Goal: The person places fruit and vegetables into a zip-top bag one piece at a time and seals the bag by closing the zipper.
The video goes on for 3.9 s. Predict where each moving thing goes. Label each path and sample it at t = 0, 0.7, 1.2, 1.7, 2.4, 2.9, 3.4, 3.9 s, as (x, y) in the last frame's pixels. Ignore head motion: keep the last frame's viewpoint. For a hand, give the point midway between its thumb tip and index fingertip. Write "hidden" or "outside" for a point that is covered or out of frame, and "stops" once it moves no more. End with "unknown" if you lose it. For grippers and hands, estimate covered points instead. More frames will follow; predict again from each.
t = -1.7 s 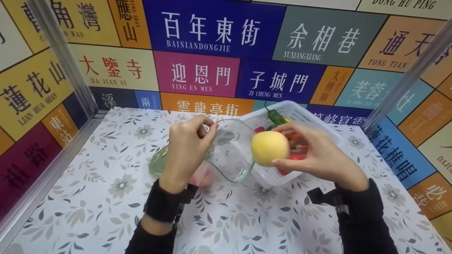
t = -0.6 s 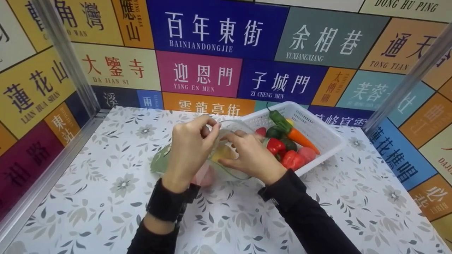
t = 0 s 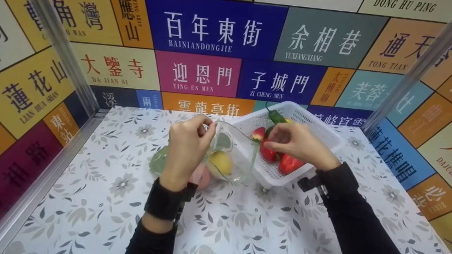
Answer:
red bell pepper: (290, 164) (287, 162) (278, 166) (275, 169) (274, 169) (279, 146) (276, 138) (238, 152)
right hand: (272, 144) (290, 157) (284, 162) (279, 163) (277, 164) (282, 141) (287, 132) (247, 148)

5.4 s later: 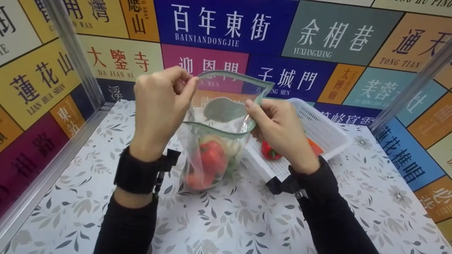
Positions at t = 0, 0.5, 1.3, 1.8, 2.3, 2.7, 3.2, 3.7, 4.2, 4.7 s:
clear zip-top bag with green trim: (215, 133) (200, 107) (219, 141) stops
yellow apple: (210, 141) (186, 121) hidden hidden hidden hidden hidden hidden hidden hidden
red bell pepper: (211, 158) (194, 135) hidden hidden (210, 150) stops
red bell pepper: (272, 148) (272, 148) (272, 148) (272, 148) (268, 148) (264, 150) (268, 149) (279, 137) (289, 134) (275, 139)
left hand: (199, 77) (182, 54) (225, 113) stops
right hand: (254, 111) (236, 103) (274, 128) (280, 139) (275, 144) (267, 147) (272, 142) (286, 129) (299, 126) (287, 131)

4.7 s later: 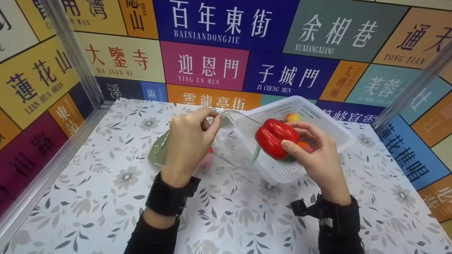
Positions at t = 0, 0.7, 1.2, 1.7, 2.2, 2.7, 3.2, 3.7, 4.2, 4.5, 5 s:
red bell pepper: (277, 138) (243, 141) (230, 139) (218, 147) (221, 150) stops
bumpy dark green avocado: (287, 153) (287, 153) (287, 153) (287, 153) (287, 153) (287, 153) (287, 153) (287, 153) (287, 153) (285, 153) (272, 155)
right hand: (288, 130) (254, 136) (237, 131) (231, 130) (235, 142) (260, 131) (290, 117) (294, 127) (287, 142) (285, 148) (278, 153)

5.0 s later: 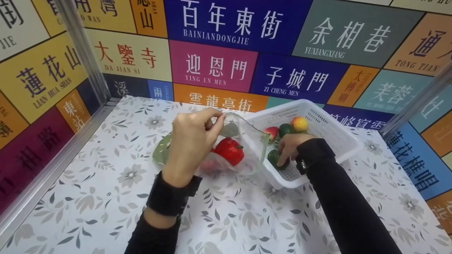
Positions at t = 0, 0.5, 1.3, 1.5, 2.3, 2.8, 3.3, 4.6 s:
bumpy dark green avocado: (278, 159) (277, 149) (293, 123) (293, 123) (253, 141) (226, 144) (218, 148) (216, 154)
right hand: (284, 157) (278, 148) (299, 121) (301, 121) (264, 139) (233, 141) (224, 145) (293, 114)

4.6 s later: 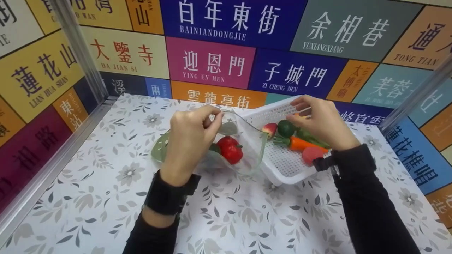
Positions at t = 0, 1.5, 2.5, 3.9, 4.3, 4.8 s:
orange carrot with green top: (304, 145) (287, 141) (292, 116) (293, 136) (275, 144) (223, 145)
right hand: (291, 110) (297, 142) (292, 117) (309, 140) (290, 146) (231, 144)

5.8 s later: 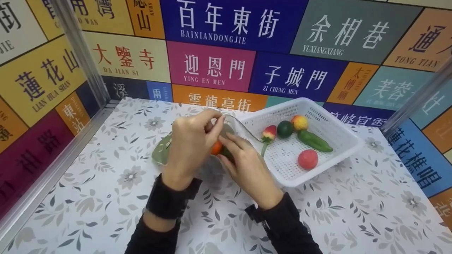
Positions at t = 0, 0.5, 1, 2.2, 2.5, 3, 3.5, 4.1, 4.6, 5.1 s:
round pinkish-red fruit: (308, 159) (308, 159) (308, 159) (296, 164) (289, 154) (287, 131) (286, 133) (257, 145) (235, 142) (229, 140)
right hand: (224, 143) (241, 148) (298, 124) (298, 157) (291, 149) (293, 128) (294, 129) (267, 143) (242, 141) (235, 138)

